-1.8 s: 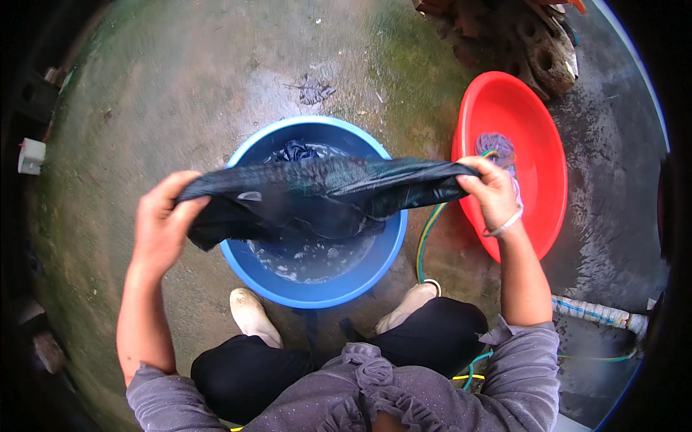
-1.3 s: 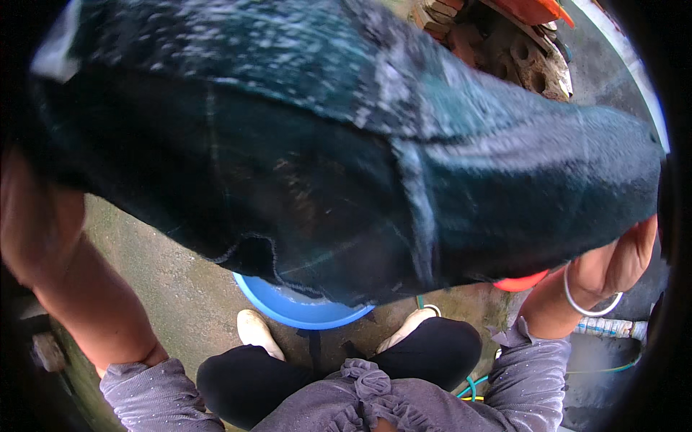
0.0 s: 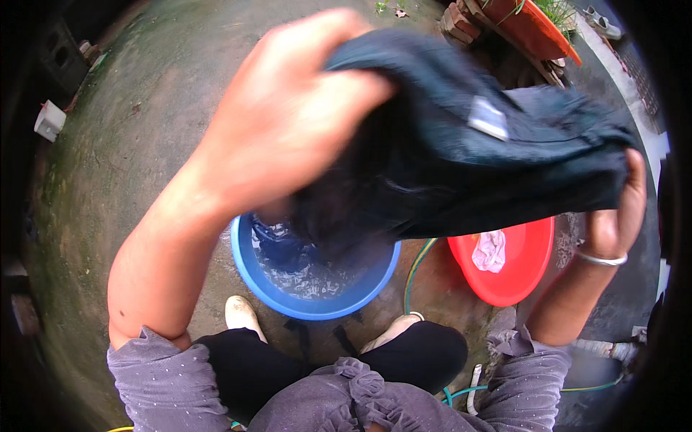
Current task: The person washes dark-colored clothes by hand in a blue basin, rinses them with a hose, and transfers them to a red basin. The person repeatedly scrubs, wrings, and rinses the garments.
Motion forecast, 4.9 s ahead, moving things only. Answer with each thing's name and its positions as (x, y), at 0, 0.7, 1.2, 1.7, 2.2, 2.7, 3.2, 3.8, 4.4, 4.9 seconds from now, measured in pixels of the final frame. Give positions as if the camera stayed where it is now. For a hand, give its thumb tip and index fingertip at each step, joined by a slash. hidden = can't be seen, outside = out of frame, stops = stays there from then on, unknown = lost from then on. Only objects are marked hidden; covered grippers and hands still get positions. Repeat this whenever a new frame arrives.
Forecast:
dark green plaid garment: (443, 151) (485, 247) (502, 235) (460, 198) (365, 203) (315, 216) (336, 212) (356, 220) (333, 211) (360, 221)
navy blue garment: (281, 246) (311, 221) (296, 231) (308, 282) stops
left hand: (373, 86)/(383, 71) (317, 211)/(305, 170) (322, 271)/(335, 252) (315, 254)/(311, 194) (286, 190)/(281, 170) (290, 218)/(290, 196) (336, 269)/(352, 270) (371, 265)/(382, 252) (297, 196)/(294, 204) (365, 276)/(370, 248)
right hand: (630, 152)/(615, 128) (592, 239)/(592, 184) (600, 211)/(587, 168) (537, 205)/(512, 172) (481, 207)/(476, 193) (329, 241)/(334, 224) (354, 216)/(331, 205) (359, 212)/(345, 209) (345, 222)/(347, 205) (357, 219)/(338, 202)

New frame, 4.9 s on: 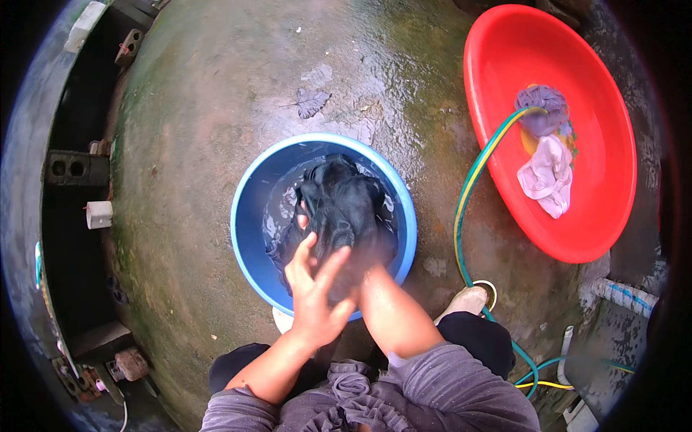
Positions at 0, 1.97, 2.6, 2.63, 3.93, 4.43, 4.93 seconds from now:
dark green plaid garment: (341, 211) (311, 211) (329, 198) (333, 196) (316, 209) (335, 190) (330, 197)
left hand: (350, 284)/(343, 251) (314, 273)/(326, 246) (391, 239)/(381, 226) (391, 237)/(382, 224) (288, 223)/(295, 201) (345, 201)/(327, 190) (376, 244)/(364, 233)
right hand: (351, 202)/(319, 190) (365, 186)/(322, 196) (367, 190)/(341, 183) (362, 193)/(337, 185) (346, 204)/(317, 224) (342, 202)/(326, 193) (353, 187)/(320, 190)

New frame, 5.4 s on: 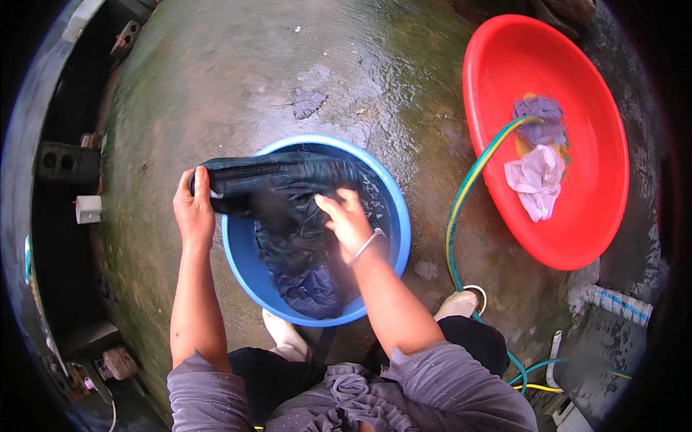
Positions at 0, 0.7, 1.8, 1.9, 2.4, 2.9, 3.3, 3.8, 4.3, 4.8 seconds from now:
dark green plaid garment: (290, 200) (311, 211) (286, 218) (285, 219) (284, 217) (320, 250) (320, 244) (305, 235) (267, 184) (325, 193)
left hand: (208, 169)/(214, 174) (281, 244)/(281, 236) (197, 237)/(199, 225) (198, 237)/(200, 226) (175, 228)/(182, 222) (265, 332)/(268, 304) (258, 312)/(260, 296) (230, 284)/(225, 275) (170, 223)/(160, 211) (319, 217)/(315, 193)
right hand: (318, 201)/(328, 189) (313, 184)/(324, 189) (372, 200)/(374, 186) (368, 201)/(372, 184) (374, 198)/(388, 191) (412, 275)/(410, 261) (415, 274)/(398, 261) (405, 254)/(375, 234) (331, 141)/(306, 113) (334, 221)/(326, 192)

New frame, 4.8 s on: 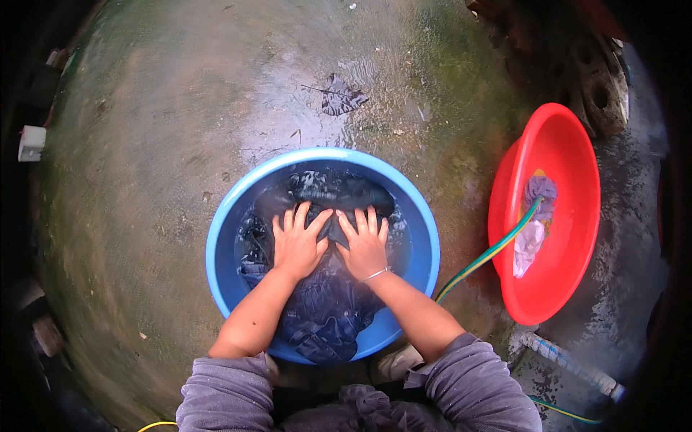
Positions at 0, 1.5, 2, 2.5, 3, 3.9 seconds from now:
dark green plaid garment: (327, 205) (342, 249) (352, 237) (343, 239) (322, 237) (350, 241)
left hand: (325, 239)/(329, 211) (380, 358)/(395, 349) (394, 287)/(388, 271) (418, 290)/(407, 285) (306, 253)/(281, 229) (367, 420)/(371, 384)
right hand: (339, 246)/(340, 212) (396, 261)/(329, 273) (386, 246)/(369, 253) (403, 245)/(380, 246) (393, 246)/(367, 233) (412, 341)/(410, 336)

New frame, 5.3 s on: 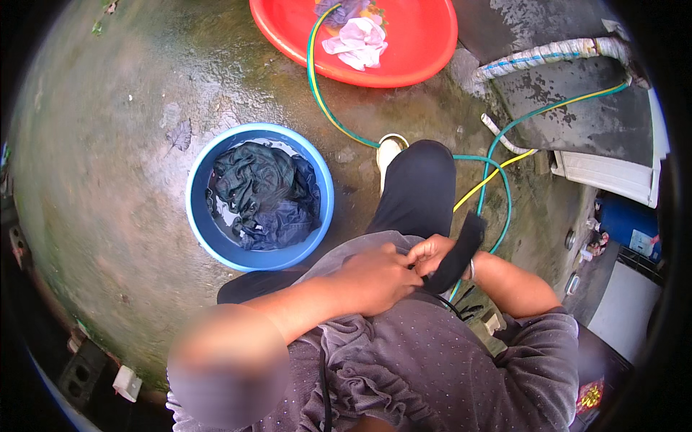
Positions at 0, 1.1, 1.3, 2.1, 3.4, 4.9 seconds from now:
left hand: (412, 291)/(414, 286) (407, 294)/(397, 282) (407, 288)/(410, 271) (227, 178)/(206, 183) (278, 215)/(265, 204) (276, 219)/(260, 208)
right hand: (411, 275)/(403, 273) (415, 275)/(413, 266) (423, 265)/(420, 257) (284, 163)/(275, 144) (433, 261)/(422, 248) (439, 228)/(417, 220)

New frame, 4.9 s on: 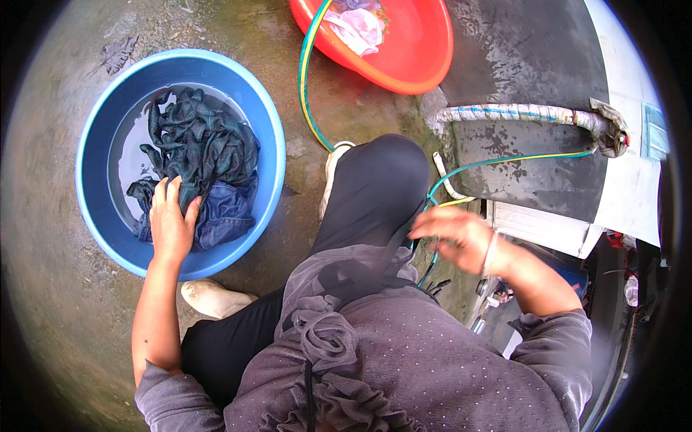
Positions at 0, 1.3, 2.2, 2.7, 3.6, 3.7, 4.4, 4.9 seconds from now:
dark green plaid garment: (200, 146) (163, 137) (172, 145) (179, 120) (178, 127) (178, 128) (167, 165) (174, 129)
left hand: (194, 200)/(177, 176) (174, 156)/(156, 150) (208, 188)/(189, 159) (181, 125)/(176, 129) (190, 148)/(181, 143) (187, 147)/(179, 148) (223, 217)/(175, 174) (170, 115)/(159, 121)
right hand: (439, 247)/(418, 233) (201, 158)/(185, 138) (232, 167)/(211, 153) (213, 123)/(215, 122) (218, 146)/(213, 125) (212, 141)/(209, 120) (238, 192)/(205, 180) (194, 117)/(199, 116)

